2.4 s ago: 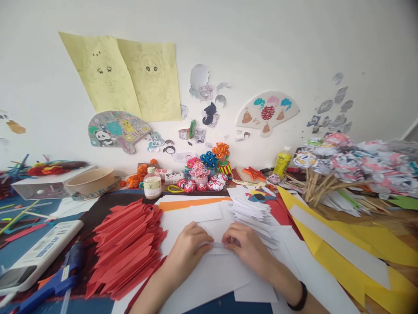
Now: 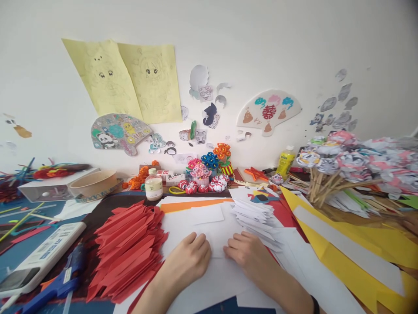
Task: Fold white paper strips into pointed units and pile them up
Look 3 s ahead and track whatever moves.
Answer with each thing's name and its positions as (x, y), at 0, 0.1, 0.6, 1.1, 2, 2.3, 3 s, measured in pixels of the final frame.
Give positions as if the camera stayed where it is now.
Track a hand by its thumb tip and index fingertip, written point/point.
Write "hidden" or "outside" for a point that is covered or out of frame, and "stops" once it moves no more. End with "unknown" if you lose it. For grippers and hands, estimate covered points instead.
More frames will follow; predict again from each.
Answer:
left hand: (207, 249)/(204, 256) (207, 249)/(204, 256) (209, 251)/(205, 257) (208, 250)/(204, 258) (210, 246)/(211, 248) (210, 248)/(210, 250) (211, 248)/(214, 251)
right hand: (230, 246)/(232, 258) (230, 246)/(232, 259) (231, 248)/(233, 260) (229, 251)/(233, 261) (232, 250)/(227, 248) (234, 243)/(229, 243) (232, 246)/(228, 249)

